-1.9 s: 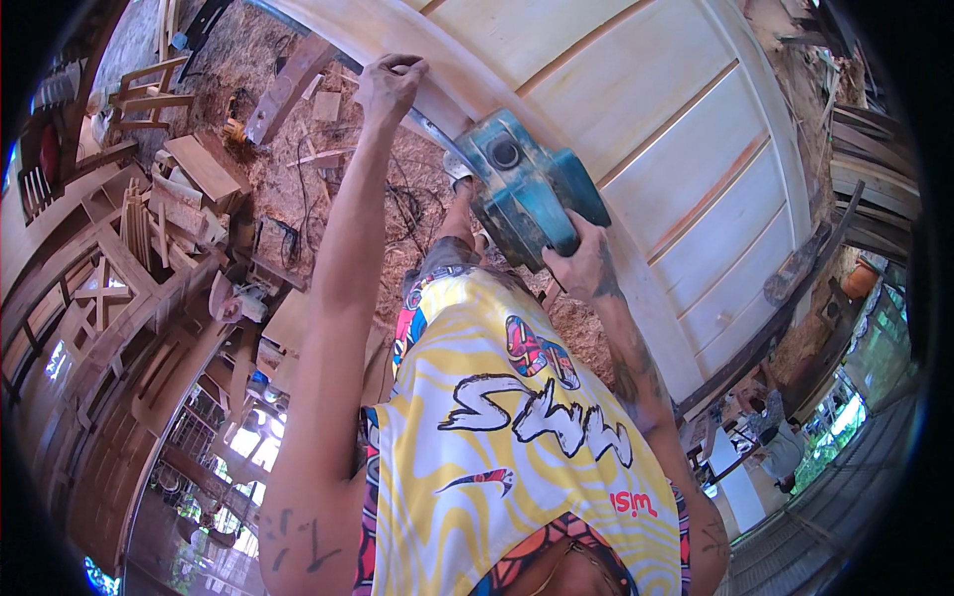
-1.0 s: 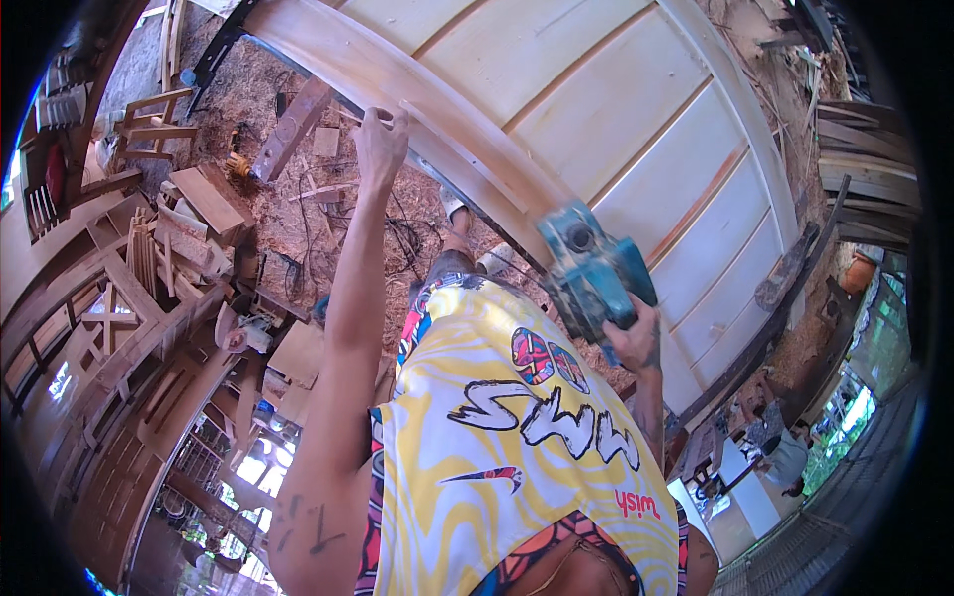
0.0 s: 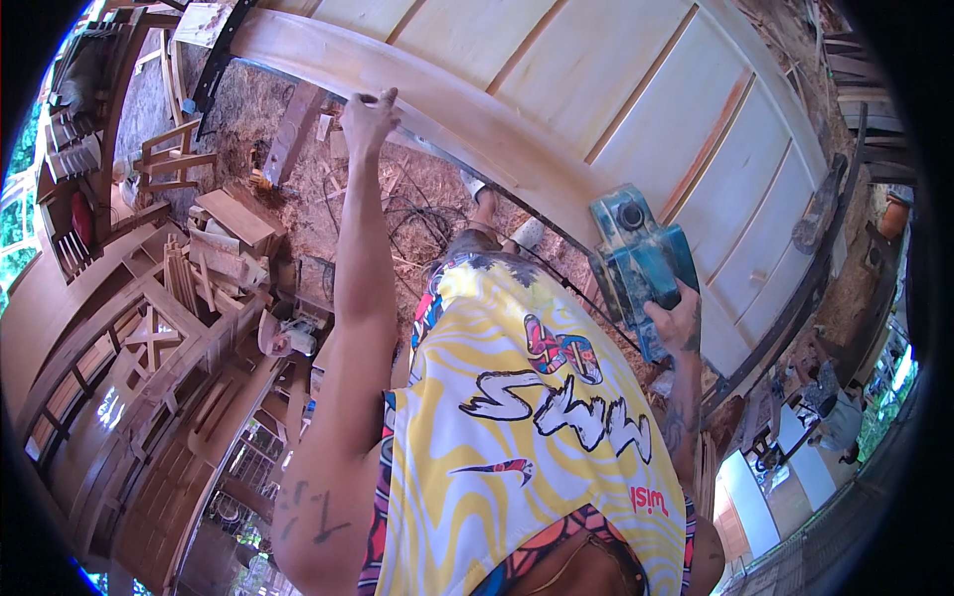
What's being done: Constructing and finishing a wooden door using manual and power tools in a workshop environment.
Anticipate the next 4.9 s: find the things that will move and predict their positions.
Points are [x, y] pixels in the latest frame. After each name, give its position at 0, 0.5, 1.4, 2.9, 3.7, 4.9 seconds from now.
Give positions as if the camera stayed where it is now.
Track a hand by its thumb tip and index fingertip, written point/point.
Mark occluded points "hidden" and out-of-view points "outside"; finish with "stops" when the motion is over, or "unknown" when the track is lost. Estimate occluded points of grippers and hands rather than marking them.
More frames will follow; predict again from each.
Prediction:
teal electric planer: [644, 268] [546, 222] [448, 129] [654, 300] [657, 304] [648, 302]
thin wooden strip: [450, 139] [438, 136] [369, 103] [508, 143] [464, 142] [481, 135]
left hand: [399, 96]/[384, 105] [398, 96]/[384, 90] [349, 71]/[354, 83] [470, 132]/[480, 126] [432, 104]/[402, 85] [634, 231]/[646, 223]
right hand: [651, 303]/[657, 282] [576, 277]/[581, 251] [466, 164]/[474, 135] [659, 333]/[662, 325] [660, 334]/[663, 326] [652, 335]/[657, 329]

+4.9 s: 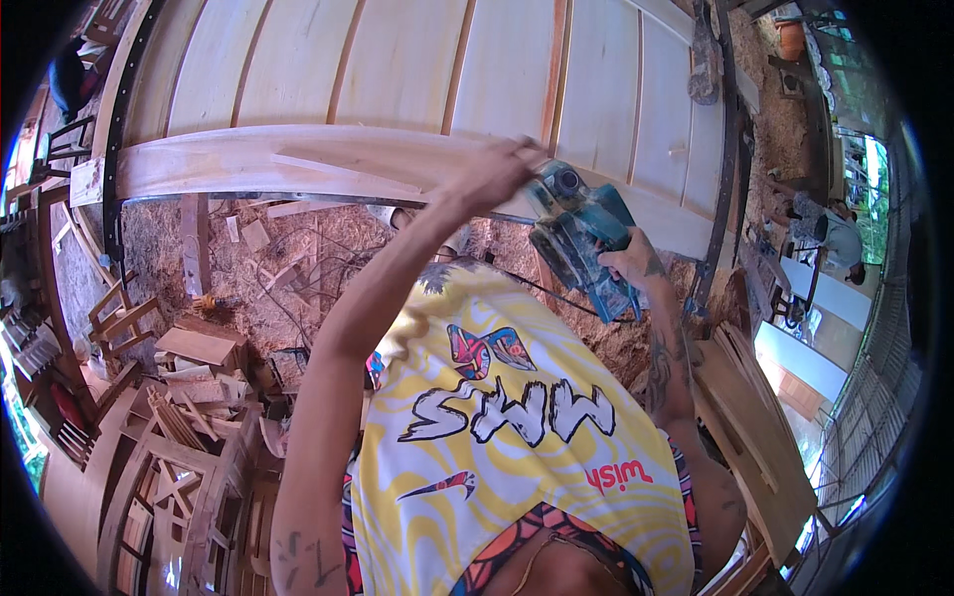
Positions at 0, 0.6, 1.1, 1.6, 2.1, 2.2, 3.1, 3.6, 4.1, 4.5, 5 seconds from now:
teal electric planer: [581, 231] [587, 234] [585, 248] [591, 242] [590, 224] [589, 227] [440, 206] [326, 172] [485, 203] [536, 206] [517, 206]
thin wooden strip: [352, 165] [352, 165] [352, 165] [352, 165] [352, 165] [352, 165] [335, 169] [341, 168] [348, 166] [414, 174] [374, 176]
left hand: [528, 171]/[537, 159] [578, 195]/[571, 180] [577, 187]/[568, 176] [586, 183]/[585, 164] [590, 167]/[582, 163] [587, 165]/[580, 164] [302, 154]/[280, 152] [271, 143]/[279, 152] [291, 141]/[281, 155] [370, 139]/[357, 158] [315, 153]/[302, 156]
right hand: [601, 259]/[603, 251] [593, 251]/[598, 239] [591, 254]/[596, 249] [595, 248]/[601, 242] [601, 246]/[604, 236] [599, 242]/[602, 234] [486, 241]/[486, 223] [358, 194]/[358, 176] [526, 240]/[525, 215] [571, 248]/[570, 233] [559, 251]/[558, 229]

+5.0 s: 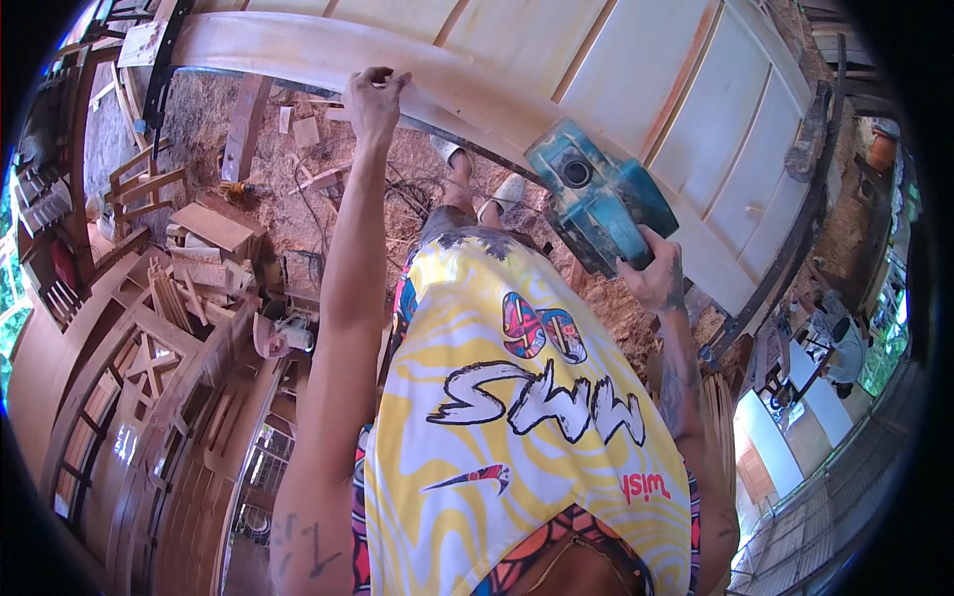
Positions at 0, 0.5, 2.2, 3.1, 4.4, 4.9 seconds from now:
teal electric planer: [599, 201] [537, 181] [646, 134] [646, 134] [646, 134] [650, 125]
thin wooden strip: [459, 118] [440, 111] [454, 101] [491, 92] [454, 104] [483, 97]
left hand: [404, 75]/[388, 73] [403, 80]/[387, 82] [480, 110]/[468, 116] [530, 156]/[508, 114] [397, 98]/[407, 74] [449, 81]/[457, 64]
right hand: [622, 260]/[627, 237] [568, 231]/[573, 211] [765, 435]/[793, 438] outside [792, 292]/[811, 274] [667, 64]/[690, 59]

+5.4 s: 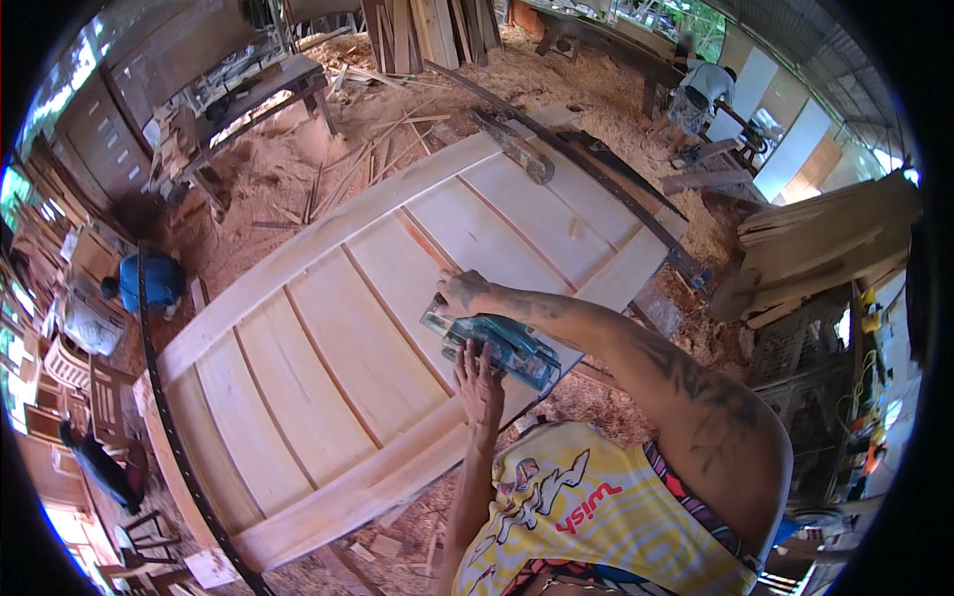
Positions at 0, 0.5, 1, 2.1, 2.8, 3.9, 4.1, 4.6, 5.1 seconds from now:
thin wooden strip: [405, 466] [428, 438] [418, 455] [409, 444] stops
left hand: [502, 373]/[488, 344] [388, 448]/[382, 443] [370, 476]/[363, 489] [372, 475]/[364, 484] stops
right hand: [441, 312]/[446, 292] [468, 327]/[478, 307] [468, 330]/[475, 311] [467, 322]/[475, 304] [467, 319]/[476, 302] stops

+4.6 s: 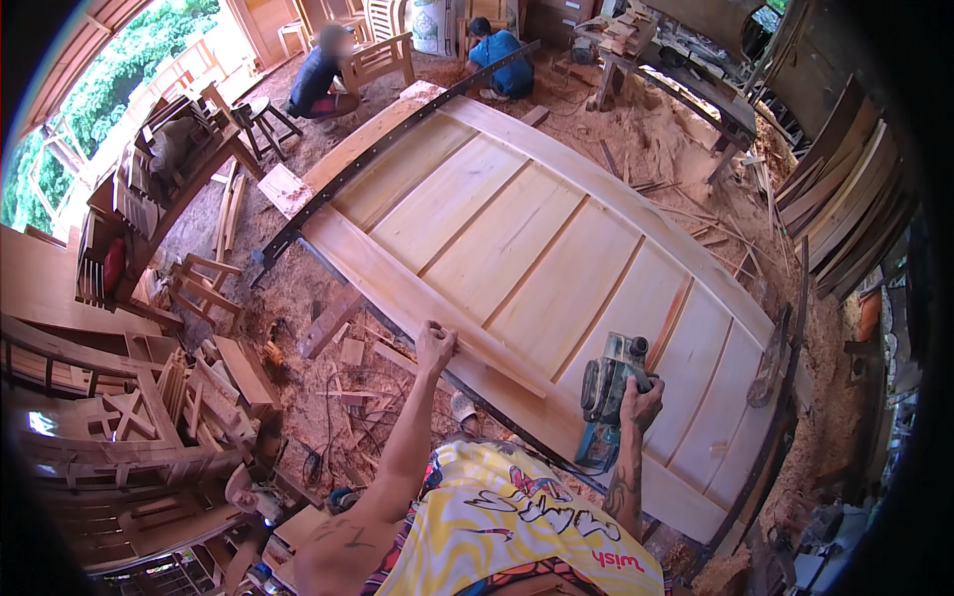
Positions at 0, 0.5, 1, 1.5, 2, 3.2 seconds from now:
teal electric planer: [613, 395] [614, 390] [617, 390] [615, 394] [618, 394] [542, 425]
thin wooden strip: [493, 365] [492, 362] [478, 371] [474, 365] [481, 362] [468, 360]
left hand: [452, 331]/[441, 329] [452, 329]/[441, 327] [436, 323]/[425, 320] [441, 325]/[429, 325] [440, 325]/[425, 323] [437, 328]/[422, 323]
right hand: [633, 377]/[648, 380] [634, 374]/[649, 377] [637, 377]/[647, 381] [640, 381]/[635, 391] [643, 379]/[637, 389] [554, 465]/[568, 456]

